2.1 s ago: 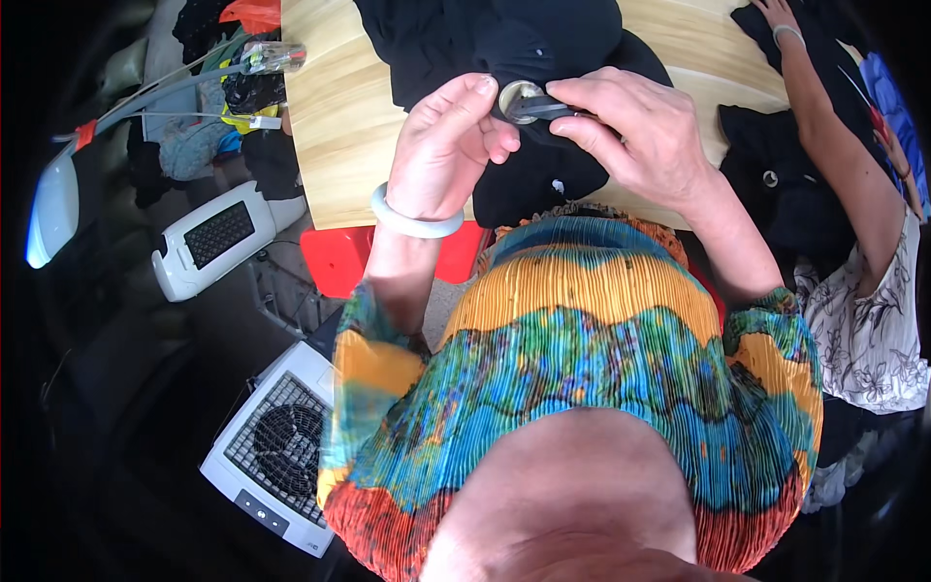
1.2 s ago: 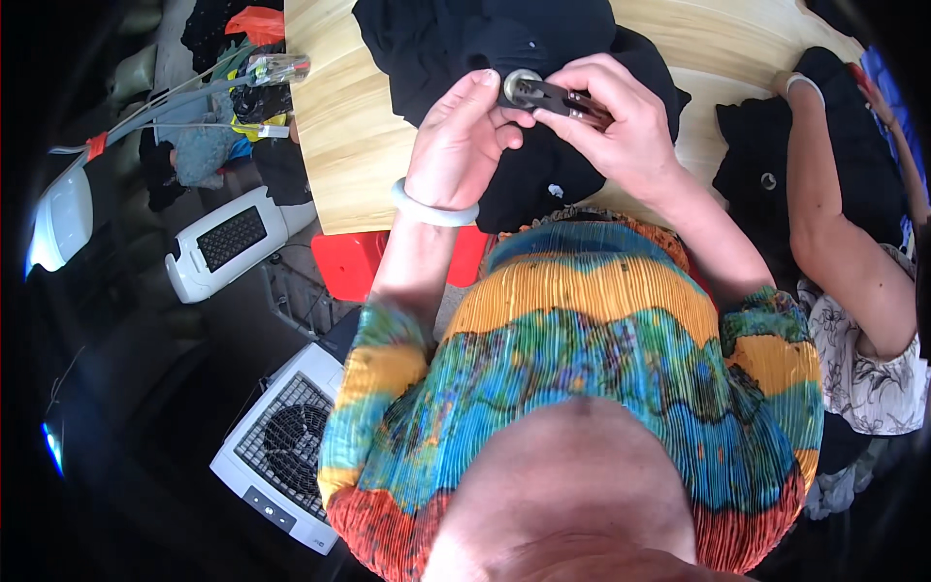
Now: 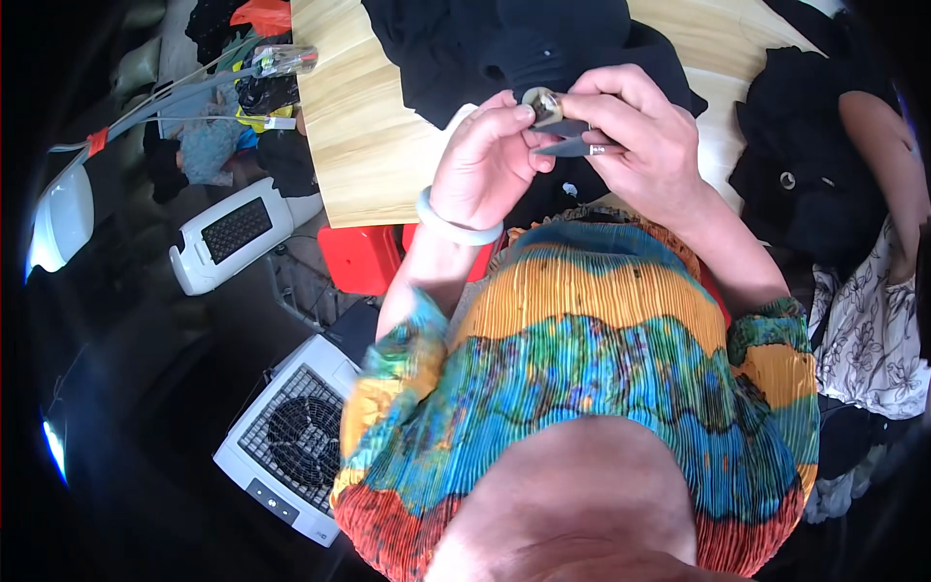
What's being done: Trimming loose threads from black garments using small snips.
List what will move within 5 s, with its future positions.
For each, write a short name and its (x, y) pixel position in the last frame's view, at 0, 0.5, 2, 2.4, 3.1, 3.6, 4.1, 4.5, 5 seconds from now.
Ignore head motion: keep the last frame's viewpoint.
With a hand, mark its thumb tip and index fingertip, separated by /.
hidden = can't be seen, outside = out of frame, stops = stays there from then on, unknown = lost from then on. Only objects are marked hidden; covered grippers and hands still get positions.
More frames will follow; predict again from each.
small black thread snips: (579, 147) (633, 92) (683, 120) (682, 149) (621, 186) (612, 183) (604, 186) (650, 179) (591, 197)
black garment with large buttons: (531, 61) (538, 65) (548, 66) (559, 67) (562, 73) (555, 78) (546, 84) (547, 82) (540, 76)
left hand: (519, 110)/(529, 106) (527, 113)/(555, 99) (542, 151)/(544, 121) (528, 143)/(530, 83) (546, 176)/(536, 108) (541, 187)/(539, 116) (528, 188)/(530, 124) (534, 178)/(533, 115) (537, 162)/(546, 128)
right hand: (583, 128)/(572, 103) (610, 88)/(611, 72) (640, 99)/(637, 82) (686, 177)/(670, 123) (624, 203)/(618, 182) (609, 205)/(617, 177) (596, 210)/(606, 177) (622, 200)/(635, 150) (604, 165)/(579, 147)

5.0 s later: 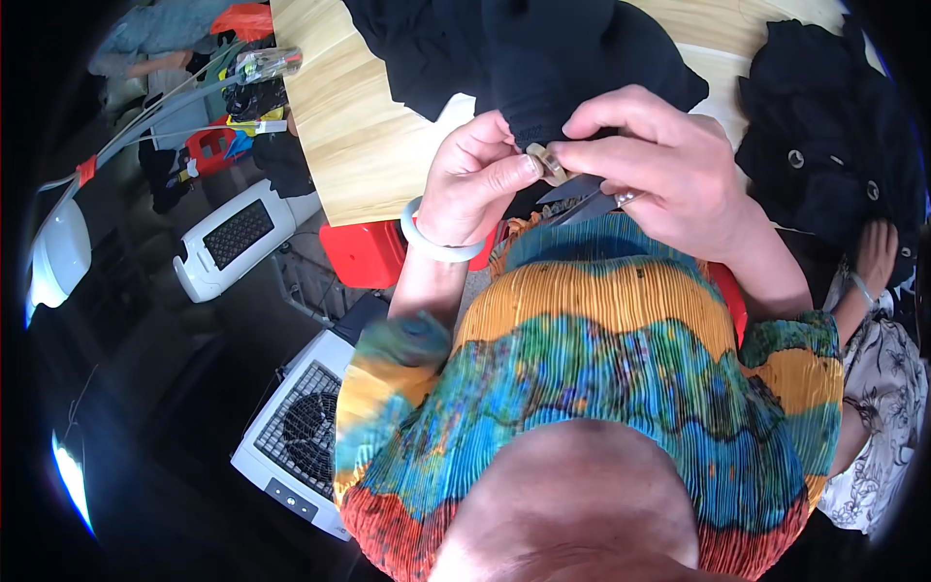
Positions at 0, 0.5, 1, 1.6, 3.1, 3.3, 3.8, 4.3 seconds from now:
small black thread snips: (594, 199) (732, 51) (687, 80) (630, 69) (707, 92) (612, 152) (589, 150) (639, 26)
black garment with large buttons: (531, 65) (531, 76) (519, 78) (507, 48) (510, 55) stops
left hand: (533, 161)/(541, 123) (480, 198)/(517, 104) (430, 162)/(468, 74) (403, 79)/(496, 52) (476, 153)/(498, 94) (477, 153)/(490, 98) (495, 166)/(508, 127) (471, 150)/(497, 94)
right hand: (607, 161)/(578, 145) (686, 40)/(684, 26) (659, 81)/(637, 29) (567, 102)/(577, 75) (683, 98)/(666, 23) (607, 187)/(611, 130) (578, 177)/(586, 120) (615, 71)/(626, 16)

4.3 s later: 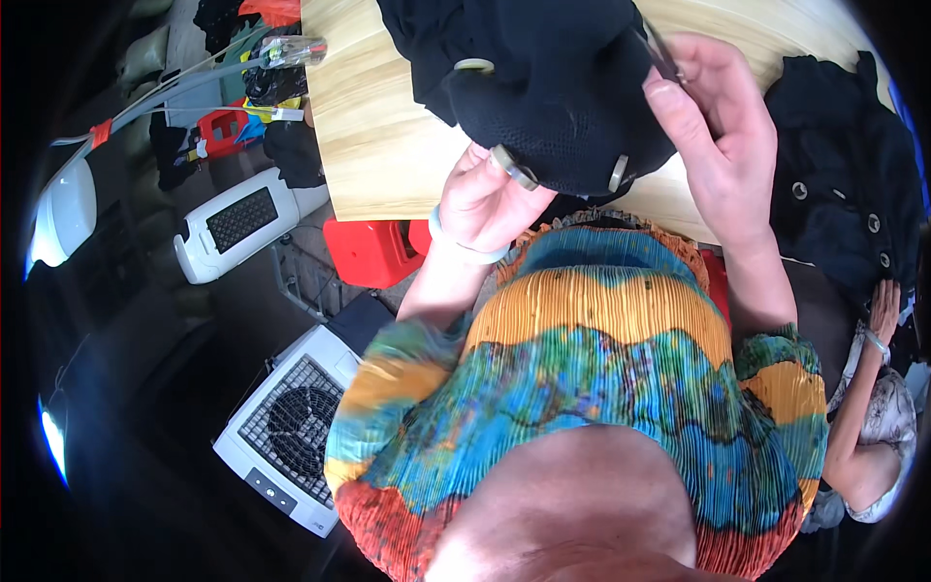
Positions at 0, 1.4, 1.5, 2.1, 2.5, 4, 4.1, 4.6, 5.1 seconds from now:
small black thread snips: (665, 61) (707, 49) (750, 0) (641, 91) (666, 92) (616, 134) (614, 131) (621, 125) (609, 133)
black garment with large buttons: (541, 80) (534, 86) (534, 83) (546, 79) (547, 76) (555, 68) (556, 65) (554, 65) (548, 66)
left hand: (498, 159)/(526, 109) (462, 138)/(507, 88) (449, 145)/(495, 95) (450, 71)/(505, 48) (545, 141)/(561, 112) (562, 116)/(561, 128) (561, 114)/(564, 124) (548, 110)/(554, 119) (551, 116)/(546, 131)
right hand: (639, 101)/(654, 51) (651, 40)/(645, 17) (696, 24)/outside (597, 122)/(591, 95) (613, 114)/(612, 90) (641, 148)/(642, 121) (638, 145)/(641, 121) (641, 142)/(645, 116) (631, 149)/(631, 122)

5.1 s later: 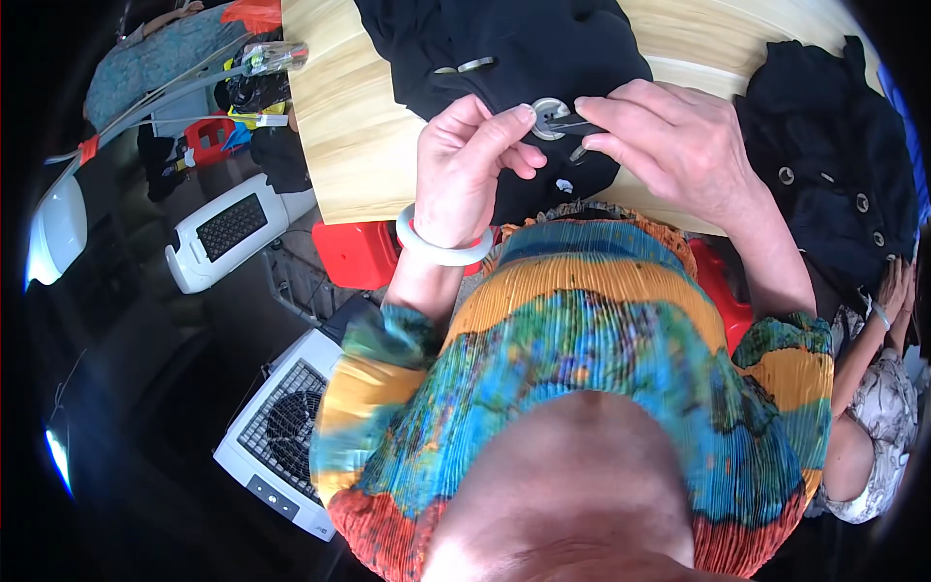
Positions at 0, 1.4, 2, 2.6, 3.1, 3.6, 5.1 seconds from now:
small black thread snips: (580, 125) (586, 145) (679, 104) (601, 170) (594, 163) (606, 136) (633, 82)
left hand: (521, 111)/(517, 127) (524, 113)/(535, 120) (487, 150)/(517, 138) (494, 160)/(518, 137) (504, 158)/(522, 138) (492, 151)/(512, 129) (425, 65)/(488, 48)
right hand: (605, 140)/(603, 112) (584, 133)/(576, 109) (638, 126)/(640, 60) (597, 193)/(597, 156) (584, 183)/(589, 149) (596, 155)/(599, 135) (581, 121)/(580, 91)

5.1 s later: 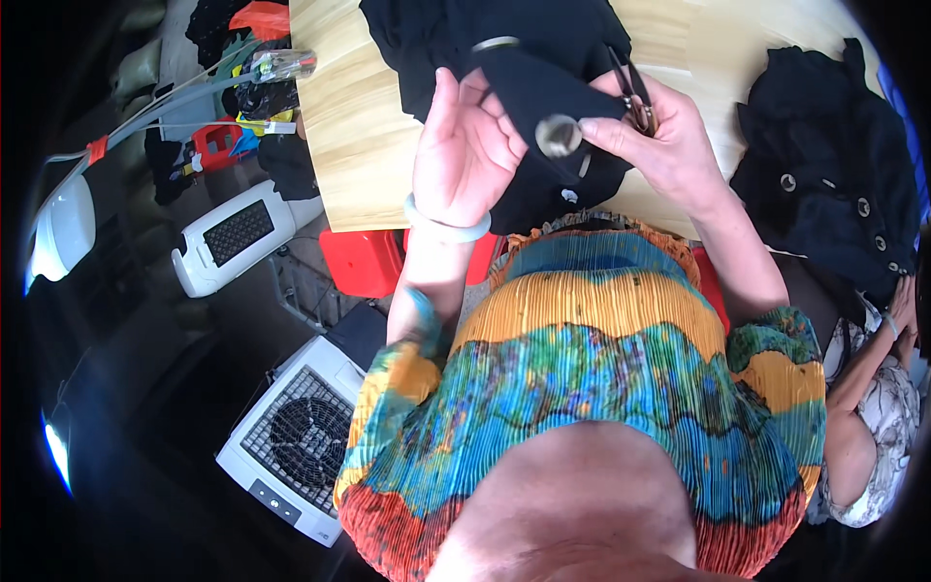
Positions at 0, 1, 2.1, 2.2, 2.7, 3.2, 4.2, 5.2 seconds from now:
small black thread snips: (634, 95) (584, 180) (761, 85) (768, 61) (701, 108) (694, 80) (649, 99) (713, 112)
black garment with large buttons: (524, 80) (491, 65) (525, 100) (521, 108) (529, 100) (513, 102) (517, 72) (518, 80)
left hand: (437, 77)/(497, 62) (510, 170)/(548, 131) (511, 203)/(532, 152) (511, 218)/(526, 152) (528, 221)/(539, 176) (416, 130)/(462, 78) (518, 131)/(541, 89) (493, 165)/(520, 94)
right hand: (585, 132)/(584, 103) (582, 176)/(543, 133) (716, 82)/(710, 69) (727, 61)/(723, 41) (643, 110)/(633, 74) (650, 95)/(643, 58) (596, 116)/(598, 87) (687, 132)/(695, 78)

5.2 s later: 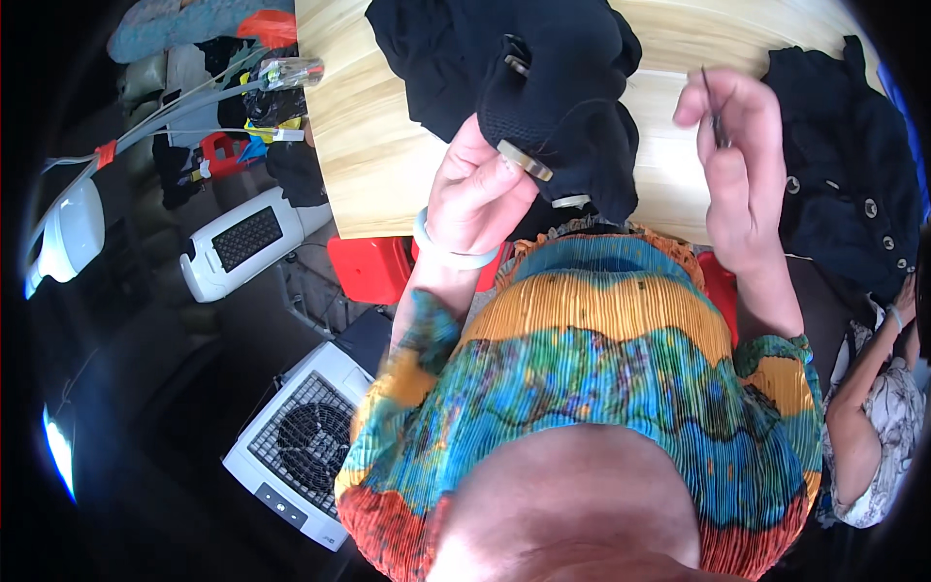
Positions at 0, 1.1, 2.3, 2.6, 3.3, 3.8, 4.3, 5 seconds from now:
small black thread snips: (716, 116) (604, 170) (598, 170) (618, 152) (655, 123) (675, 57) (608, 135) (656, 125)
left hand: (499, 172)/(525, 101) (533, 170)/(543, 125) (517, 171)/(560, 115) (524, 169)/(564, 102) (519, 192)/(547, 136) (480, 174)/(520, 99) (449, 74)/(498, 42) (478, 144)/(533, 99)
right hand: (690, 136)/(698, 83) (594, 187)/(601, 156) (583, 188)/(598, 152) (596, 168)/(613, 140) (627, 108)/(618, 87) (631, 58)/(620, 35) (565, 156)/(570, 97) (592, 154)/(587, 102)

